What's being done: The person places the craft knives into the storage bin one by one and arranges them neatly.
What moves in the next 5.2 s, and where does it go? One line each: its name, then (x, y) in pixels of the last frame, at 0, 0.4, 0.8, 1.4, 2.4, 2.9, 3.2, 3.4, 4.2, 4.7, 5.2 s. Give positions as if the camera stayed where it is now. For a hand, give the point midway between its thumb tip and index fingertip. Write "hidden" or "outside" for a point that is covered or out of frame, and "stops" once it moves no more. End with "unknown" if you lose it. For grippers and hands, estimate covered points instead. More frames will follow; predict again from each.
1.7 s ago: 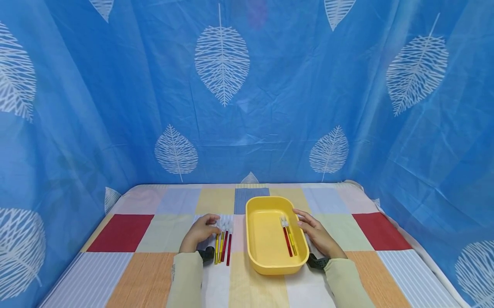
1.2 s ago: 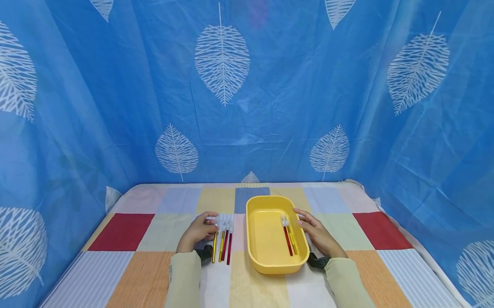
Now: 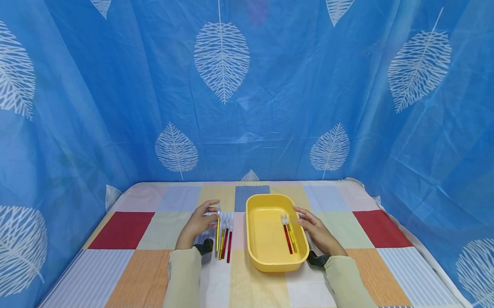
yellow craft knife with clear cap: (218, 230) (223, 226) (228, 225) (235, 224) (248, 225) (255, 227) (260, 222) (263, 221) (278, 220) (279, 225) (281, 229)
left hand: (219, 209) (224, 206) (229, 204) (236, 203) (250, 205) (258, 205) (263, 201) (265, 200) (279, 200) (280, 205) (283, 209)

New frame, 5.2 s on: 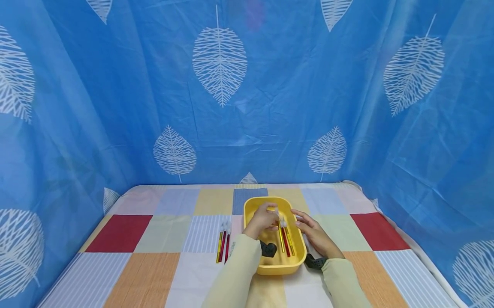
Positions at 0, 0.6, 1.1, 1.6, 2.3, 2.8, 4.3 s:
left hand: (280, 211) (280, 216) (281, 222) (280, 222) (279, 219) (284, 217) (252, 202)

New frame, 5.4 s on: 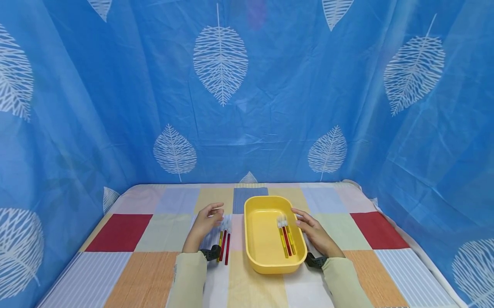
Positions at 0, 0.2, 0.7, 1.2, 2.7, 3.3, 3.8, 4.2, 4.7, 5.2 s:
yellow craft knife with clear cap: (221, 240) (221, 240) (221, 240) (221, 240) (219, 236) (221, 231) (225, 229) (227, 228) (232, 227) (238, 228)
left hand: (224, 209) (221, 213) (222, 223) (224, 226) (222, 218) (223, 212) (228, 208) (230, 207) (236, 206) (241, 208)

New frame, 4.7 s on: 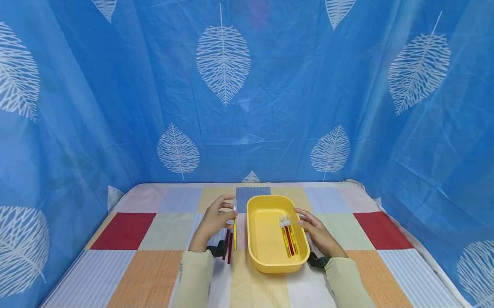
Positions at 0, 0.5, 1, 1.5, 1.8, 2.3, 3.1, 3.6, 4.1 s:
yellow craft knife with clear cap: (235, 226) (240, 227) (248, 228) (257, 229) (263, 226) (271, 228) (280, 232) stops
left hand: (238, 206) (244, 207) (252, 209) (261, 208) (266, 206) (274, 209) (281, 214) stops

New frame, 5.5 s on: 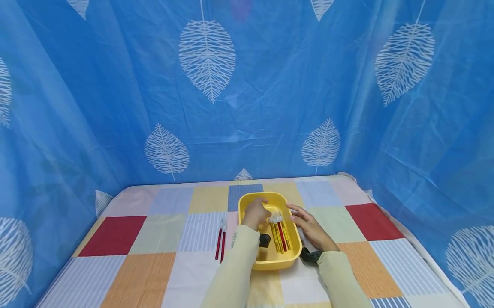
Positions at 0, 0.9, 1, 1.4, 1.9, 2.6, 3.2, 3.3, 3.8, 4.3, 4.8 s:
left hand: (271, 209) (272, 203) (270, 202) (256, 196) (241, 197) (227, 201) (219, 213) (219, 216) (224, 224) stops

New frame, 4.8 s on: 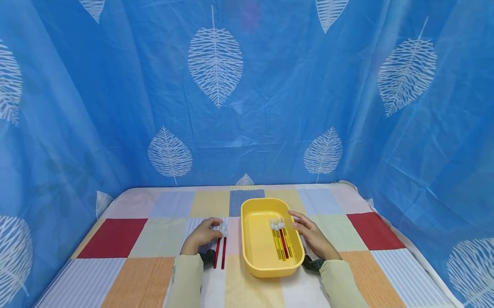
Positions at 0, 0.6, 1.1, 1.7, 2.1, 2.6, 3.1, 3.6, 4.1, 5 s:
red craft knife with clear cap: (218, 244) (216, 242) (216, 235) (221, 229) (227, 228) (233, 228) (241, 229) (245, 224) (253, 224) (267, 228)
left hand: (223, 230) (222, 224) (221, 216) (224, 209) (229, 208) (235, 208) (243, 209) (247, 204) (254, 203) (267, 209)

